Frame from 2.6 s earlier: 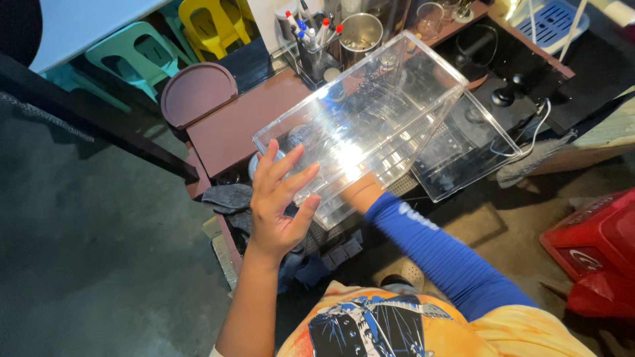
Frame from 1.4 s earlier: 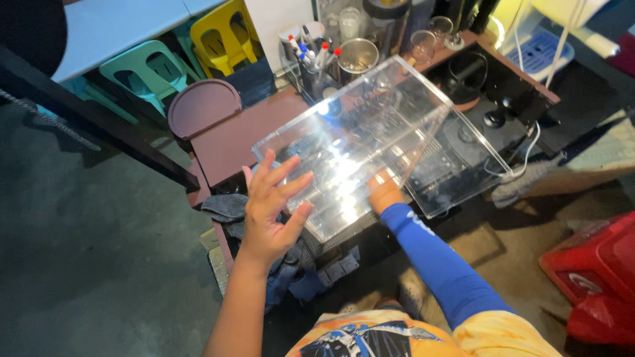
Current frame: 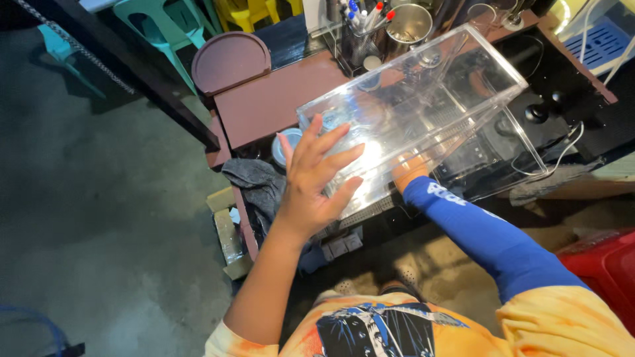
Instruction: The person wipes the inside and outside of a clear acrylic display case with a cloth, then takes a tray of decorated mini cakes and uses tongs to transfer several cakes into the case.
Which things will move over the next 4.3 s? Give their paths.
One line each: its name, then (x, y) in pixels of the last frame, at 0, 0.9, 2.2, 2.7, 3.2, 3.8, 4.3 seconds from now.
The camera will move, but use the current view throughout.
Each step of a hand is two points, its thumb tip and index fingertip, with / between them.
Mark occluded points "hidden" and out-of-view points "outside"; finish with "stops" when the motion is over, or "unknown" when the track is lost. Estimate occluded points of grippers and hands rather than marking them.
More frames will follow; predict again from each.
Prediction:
crumpled white wiping tissue: hidden hidden (419, 212) (372, 176) (397, 166) stops
left hand: (360, 185)/(361, 155) (365, 189)/(367, 160) (402, 223)/(396, 220) (380, 174)/(370, 176) (400, 149)/(393, 148) (406, 159)/(391, 158) (406, 170)/(393, 163)
right hand: (398, 169)/(398, 166) (356, 164)/(341, 133) (422, 211)/(406, 199) (463, 161)/(463, 142) (471, 143)/(475, 138) (467, 146)/(470, 141) (465, 145)/(468, 140)

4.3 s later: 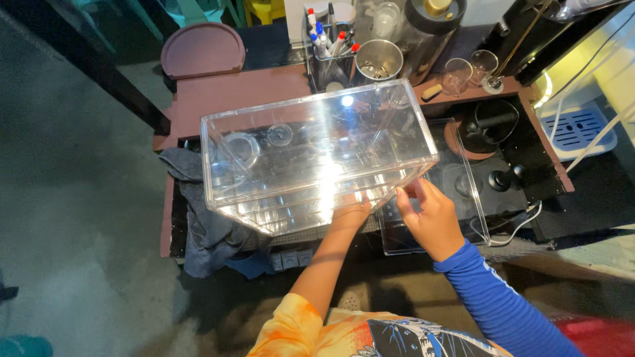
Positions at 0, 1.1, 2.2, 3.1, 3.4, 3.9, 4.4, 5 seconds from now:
crumpled white wiping tissue: (359, 196) (370, 192) hidden (477, 230) (503, 182) (464, 165) stops
left hand: (367, 199)/(358, 189) (311, 201)/(311, 203) (235, 238)/(216, 218) (354, 307)/(352, 317) (453, 273)/(476, 279) (415, 261)/(417, 254) outside outside
right hand: (399, 194)/(404, 190) (399, 191)/(405, 189) (306, 221)/(309, 211) (487, 241)/(489, 231) (515, 189)/(517, 180) (444, 232)/(435, 207) (300, 318)/(307, 301) outside

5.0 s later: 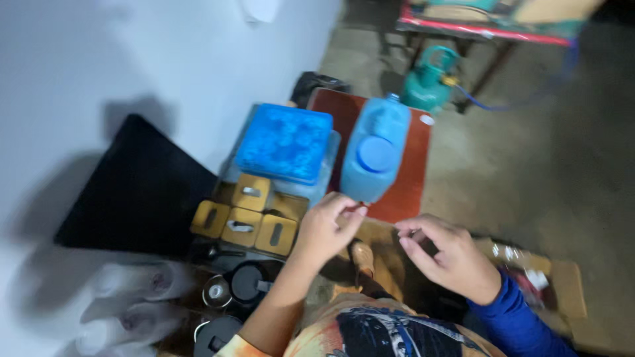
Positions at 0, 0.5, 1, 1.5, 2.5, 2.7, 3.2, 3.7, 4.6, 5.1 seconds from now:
clear plastic tray of mini cakes: (284, 147) (284, 147) (258, 164) (263, 163) (429, 204) (441, 246) (431, 300) outside outside outside
translucent blue tray lid: (284, 142) (284, 142) (257, 161) (261, 161) (430, 201) (442, 244) (433, 299) outside outside outside
mini cake with pink sprinkles: hidden hidden hidden hidden (424, 149) (465, 197) (479, 264) (489, 321) hidden hidden
mini cake with pink and blue sprinkles: hidden hidden hidden hidden (413, 172) (447, 214) (455, 274) (461, 328) hidden hidden
left hand: (361, 214)/(352, 211) (290, 222)/(289, 225) (261, 215)/(247, 216) (254, 220)/(242, 215) (347, 202)/(358, 203) (370, 211)/(381, 215) (382, 232)/(392, 246) (388, 253)/(407, 280) (453, 252)/(465, 285) (473, 267)/(478, 298)
right hand: (406, 243)/(403, 226) (341, 152)/(340, 149) (297, 145)/(302, 135) (318, 152)/(312, 146) (500, 251)/(503, 232) (525, 232)/(534, 224) (515, 277)/(553, 304) (525, 345)/outside (491, 244)/(529, 256) (505, 259)/(553, 268)

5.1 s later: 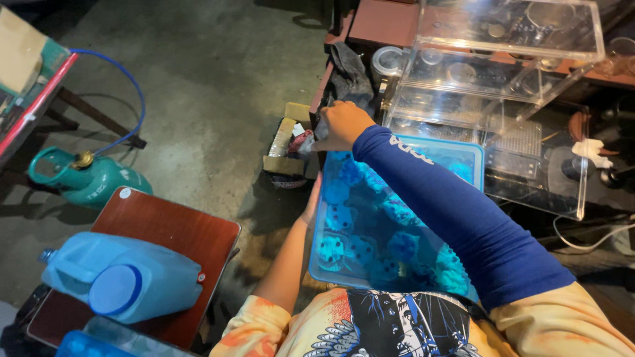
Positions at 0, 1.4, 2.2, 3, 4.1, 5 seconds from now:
clear plastic tray of mini cakes: (395, 220) (403, 215) (385, 214) (405, 228) (558, 246) (604, 234)
translucent blue tray lid: (395, 218) (401, 212) (388, 212) (438, 222) outside outside
mini cake with pink sprinkles: hidden hidden (397, 155) (429, 166) (614, 201) outside
mini cake with pink and blue sprinkles: hidden hidden (388, 176) (414, 184) (588, 215) (627, 196)
left hand: (320, 174)/(346, 178) (322, 176)/(350, 185) (303, 184)/(325, 194) (337, 168)/(368, 177) (500, 173)/(532, 205) (551, 167)/(576, 192)
right hand: (315, 149)/(327, 120) (323, 132)/(337, 118) (426, 131)/(435, 121) (595, 185)/(588, 182) outside outside

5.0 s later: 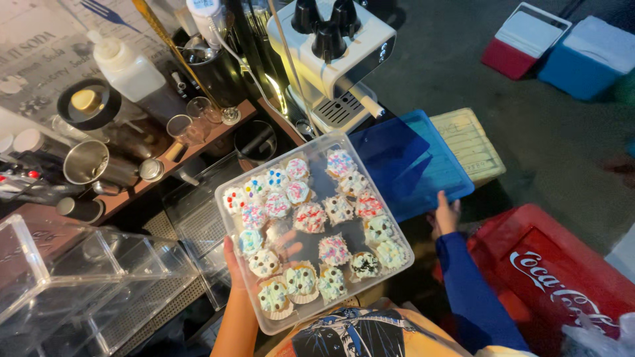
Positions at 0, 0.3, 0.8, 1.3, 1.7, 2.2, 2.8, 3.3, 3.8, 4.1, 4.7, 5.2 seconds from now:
clear plastic tray of mini cakes: (313, 231) (326, 231) (310, 227) (311, 225) (292, 235) (277, 245) (275, 245) (274, 289) outside outside outside outside
translucent blue tray lid: (415, 167) (412, 161) (372, 196) stops
long gold tongs: (164, 45) (164, 45) (164, 45) (164, 45) (164, 45) (164, 45) (246, 95) (366, 170) outside outside outside outside
mini cake with pink sprinkles: (297, 170) (314, 168) (289, 166) (285, 171) (256, 180) (230, 191) (227, 196) (242, 233) (180, 324) (127, 345) (130, 353) (149, 353)
mini cake with pink and blue sprinkles: (298, 191) (314, 191) (292, 189) (291, 190) (266, 199) (244, 211) (244, 215) (256, 251) (198, 335) (148, 356) outside outside
left hand: (224, 237)/(271, 219) (236, 229)/(285, 216) (217, 240)/(267, 220) (222, 237)/(267, 227) (203, 257)/(239, 245) (190, 283)/(225, 263) (194, 287)/(222, 264) (181, 312)/(215, 289) outside outside outside outside
right hand: (441, 188)/(444, 190) (425, 191)/(430, 190) (417, 202)/(409, 212) (369, 183)/(357, 180) (344, 180)/(332, 181) (163, 35)/(172, 10) outside (394, 255)/(392, 227) outside outside outside outside

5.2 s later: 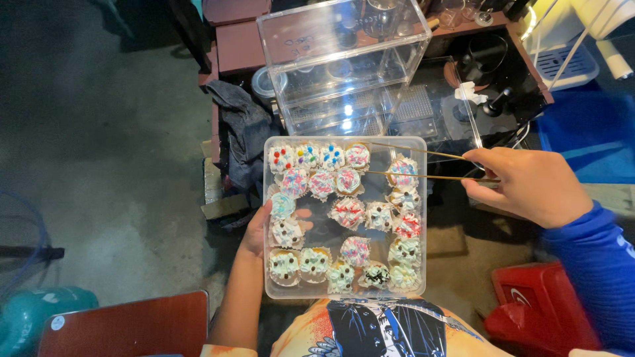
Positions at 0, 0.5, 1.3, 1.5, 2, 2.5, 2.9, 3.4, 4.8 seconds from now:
clear plastic tray of mini cakes: (345, 217) (351, 216) (355, 213) (354, 213) (356, 213) (353, 214) (352, 214) (350, 213) (358, 211)
long gold tongs: (427, 165) (430, 167) (415, 67) (410, 65) (404, 67) (391, 80) (399, 72) (446, 162) (427, 174)
mini cake with pink sprinkles: (357, 156) (367, 156) (371, 41) (372, 39) (372, 44) (372, 46) (386, 41) stops
mini cake with pink and blue sprinkles: (347, 179) (349, 178) (352, 176) (349, 175) (353, 175) (351, 176) (349, 176) (349, 176) (364, 172)
left hand: (267, 201)/(293, 200) (271, 199)/(300, 198) (277, 198)/(303, 196) (276, 198)/(303, 197) (279, 197)/(305, 195) (278, 198)/(304, 197) (277, 199)/(303, 197) (276, 196)/(301, 195) (284, 191)/(309, 191)
right hand: (466, 185)/(469, 159) (474, 191)/(476, 166) (438, 88)/(451, 83) (434, 86)/(450, 88) (422, 95)/(448, 93) (411, 112)/(423, 110) (417, 105)/(432, 100) (482, 187)/(482, 158) (470, 189)/(467, 163)

